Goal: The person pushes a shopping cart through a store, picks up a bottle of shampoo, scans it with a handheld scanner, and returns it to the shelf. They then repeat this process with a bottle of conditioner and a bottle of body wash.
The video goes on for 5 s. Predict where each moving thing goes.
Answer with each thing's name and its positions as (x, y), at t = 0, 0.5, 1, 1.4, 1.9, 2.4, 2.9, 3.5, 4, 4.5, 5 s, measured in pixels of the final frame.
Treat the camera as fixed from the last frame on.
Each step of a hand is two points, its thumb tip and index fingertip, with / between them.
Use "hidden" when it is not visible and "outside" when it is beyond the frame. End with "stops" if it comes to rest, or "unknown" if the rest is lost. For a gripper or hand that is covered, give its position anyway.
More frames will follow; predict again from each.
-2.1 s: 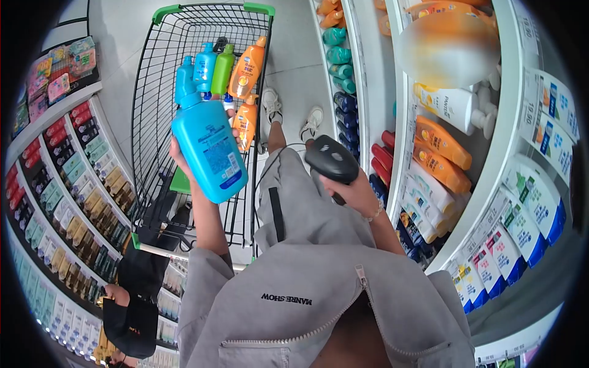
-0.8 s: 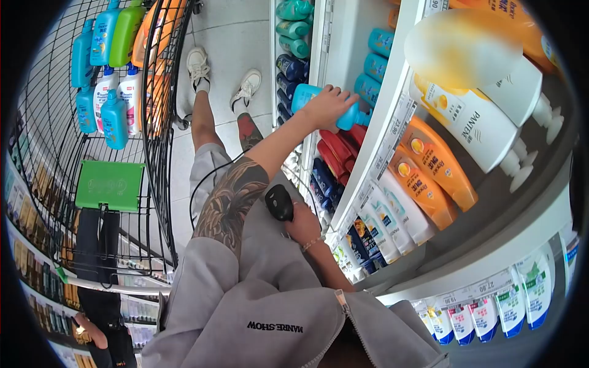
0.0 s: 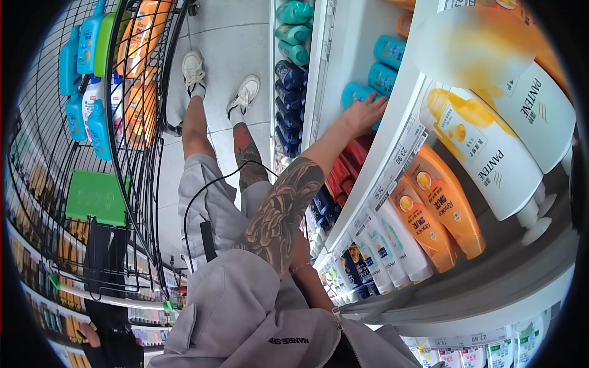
blue pump bottle: (99, 132) (99, 132) (99, 132) (100, 117) (39, 224) (161, 207) (351, 64) (366, 74) stops
black handheld barcode scanner: (273, 228) (263, 216) (252, 202) (240, 202) (208, 230) (298, 215) (272, 218) (274, 217) (276, 216) (236, 191) (224, 192)
left hand: (371, 126)/(390, 102) (361, 122)/(376, 95) (66, 131)/(52, 128) (112, 133)/(91, 126) (55, 263)/(20, 206) (194, 242)/(126, 164) (357, 91)/(345, 41) (372, 92)/(384, 65) (369, 94)/(375, 65) (49, 85)/(47, 79) (94, 22)/(82, 21)
right hand: (276, 243)/(283, 226) (271, 241)/(279, 226) (259, 222)/(264, 208) (245, 222)/(252, 210) (199, 267)/(205, 246) (280, 238)/(281, 235) (272, 235)/(280, 227) (275, 231)/(285, 225) (268, 230)/(279, 218) (235, 212)/(245, 197) (225, 215)/(238, 201)

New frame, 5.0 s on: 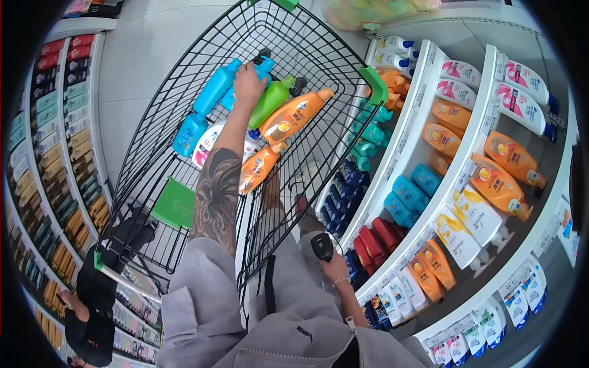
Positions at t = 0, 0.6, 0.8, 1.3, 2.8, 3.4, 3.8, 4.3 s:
blue pump bottle: (248, 83) (248, 84) (246, 88) (271, 295) outside (386, 253) (398, 186) (419, 178)
black handheld barcode scanner: (322, 247) (321, 250) (323, 248) (411, 280) outside (390, 300) (358, 292) (354, 292)
left hand: (267, 80)/(253, 66) (273, 74)/(258, 64) (261, 92)/(248, 79) (188, 360)/(189, 319) outside/(464, 358) (413, 258)/(389, 229) (406, 198)/(391, 171) (420, 189)/(425, 168)
right hand: (321, 260)/(328, 253) (319, 263)/(326, 256) (321, 261)/(329, 255) (387, 295)/(384, 290) outside (380, 311)/(383, 303) (352, 302)/(356, 296) (350, 298)/(351, 295)

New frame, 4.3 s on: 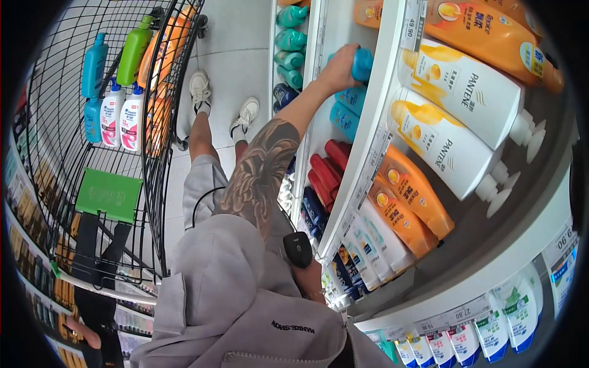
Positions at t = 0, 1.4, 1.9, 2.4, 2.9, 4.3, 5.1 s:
blue pump bottle: (94, 67) (94, 67) (101, 63) (36, 121) hidden (247, 325) (333, 127)
black handheld barcode scanner: (297, 249) (259, 217) (245, 216) (248, 211) outside (340, 234) (301, 234)
left hand: (361, 81)/(358, 47) (84, 71)/(79, 66) (107, 70)/(90, 66) (30, 139)/(35, 116) unknown
right hand: (290, 259)/(296, 253) (255, 234)/(265, 224) (241, 233)/(253, 225) (235, 236)/(246, 228) outside (321, 242)/(313, 232) (293, 237)/(289, 238)

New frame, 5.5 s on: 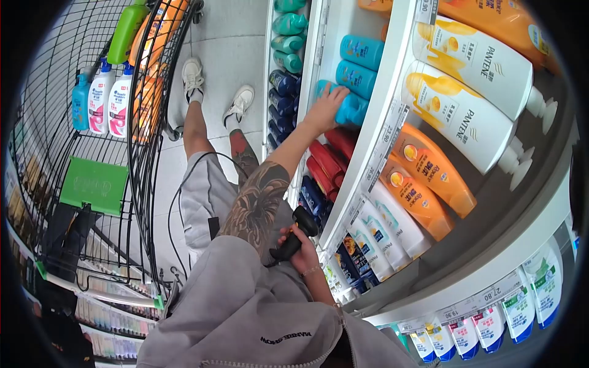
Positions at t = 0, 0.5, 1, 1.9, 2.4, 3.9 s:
blue pump bottle: (81, 104) (81, 104) (81, 104) (81, 104) (71, 113) (288, 88)
black handheld barcode scanner: (305, 222) (297, 216) (267, 191) (242, 177) (247, 183) (338, 274)
left hand: (341, 121)/(348, 90) (320, 120)/(315, 102) (79, 88)/(78, 86) (88, 81)/(80, 81) (66, 110)/(57, 111) (350, 204)/(332, 70)
right hand: (295, 226)/(291, 227) (288, 218)/(284, 221) (254, 199)/(251, 200) (226, 187)/(227, 190) (227, 193)/(229, 195) (318, 302)/(323, 280)

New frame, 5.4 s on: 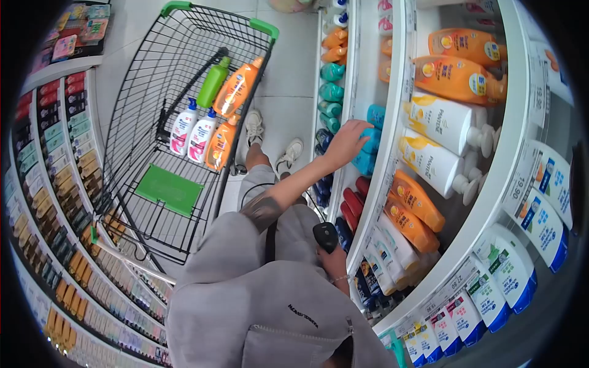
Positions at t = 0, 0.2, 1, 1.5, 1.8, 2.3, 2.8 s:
green pump bottle: (213, 83) (213, 83) (195, 82) (162, 201) (240, 219) (326, 127) (364, 105)
black handheld barcode scanner: (325, 236) (317, 226) (306, 213) (338, 255) (334, 283) (345, 240) (333, 253)
left hand: (367, 141)/(370, 126) (268, 81)/(263, 74) (199, 78)/(188, 77) (85, 194)/(142, 128) (168, 202)/(232, 154) (336, 113)/(327, 102) (377, 106)/(355, 84)
right hand: (319, 247)/(325, 241) (311, 237)/(318, 233) (300, 226)/(311, 222) (299, 284)/(304, 257) (319, 316)/(323, 295) (336, 252)/(345, 243) (324, 262)/(331, 257)

